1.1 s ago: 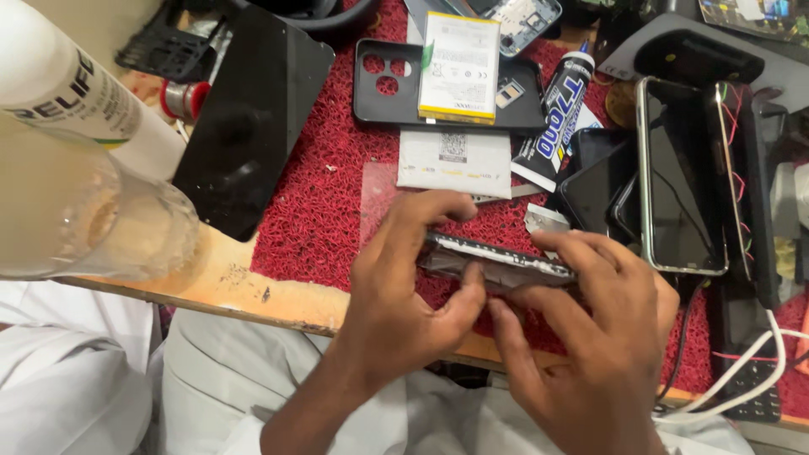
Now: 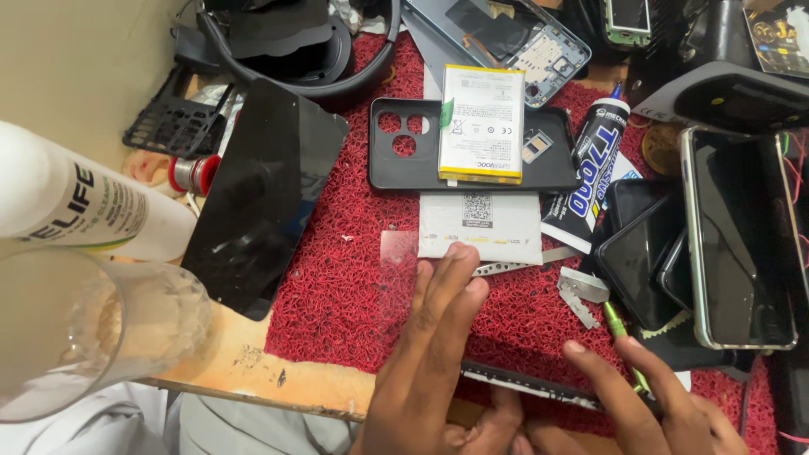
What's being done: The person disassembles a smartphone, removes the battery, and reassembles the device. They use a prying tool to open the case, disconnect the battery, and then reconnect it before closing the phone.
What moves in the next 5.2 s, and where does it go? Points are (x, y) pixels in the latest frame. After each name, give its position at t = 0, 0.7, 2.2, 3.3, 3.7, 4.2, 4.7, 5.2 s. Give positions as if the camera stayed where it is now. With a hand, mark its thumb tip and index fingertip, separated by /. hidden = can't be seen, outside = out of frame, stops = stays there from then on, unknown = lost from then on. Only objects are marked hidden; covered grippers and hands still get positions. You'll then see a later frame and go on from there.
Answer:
black smartphone with white glue-flecked edge: (531, 385) (526, 392) (522, 400) (565, 366) (590, 397) (588, 409) (579, 403) (580, 389)
thin clear plastic prying sheet: (398, 269) (398, 269) (398, 269) (398, 269) (398, 269) (398, 269) (398, 269) (443, 221)
left hand: (505, 386)/(472, 285) (466, 343)/(470, 299) (454, 368)/(458, 320) (514, 361)/(479, 353) (516, 383)/(490, 359) (519, 391)/(492, 369) (515, 384)/(491, 357) (511, 376)/(490, 346)
right hand: (574, 433)/(542, 418) (576, 423)/(560, 382) (581, 447)/(559, 407) (631, 400)/(630, 371) (622, 298)/(611, 269) (531, 266)/(499, 228) (445, 271)/(356, 244) (484, 210)/(470, 200)

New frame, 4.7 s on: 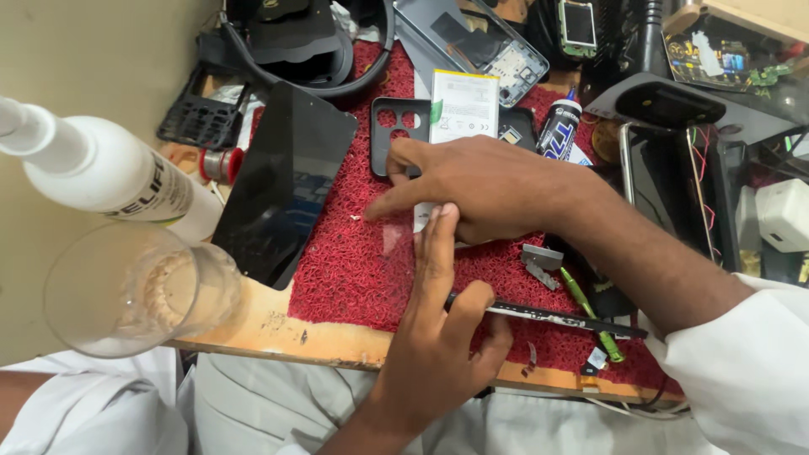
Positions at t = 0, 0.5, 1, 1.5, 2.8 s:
black smartphone with white glue-flecked edge: (546, 317) (547, 309) (537, 297) (537, 300) (515, 341)
thin clear plastic prying sheet: (398, 243) (443, 194) (587, 267) (561, 300) hidden
left hand: (501, 313)/(484, 289) (497, 309)/(483, 282) (505, 307)/(469, 308) (505, 314)/(462, 323) (541, 379)/(506, 329)
right hand: (443, 235)/(372, 215) (475, 184)/(465, 176) (601, 246)/(588, 212) (596, 294)/(577, 286) (539, 425)/(559, 398)

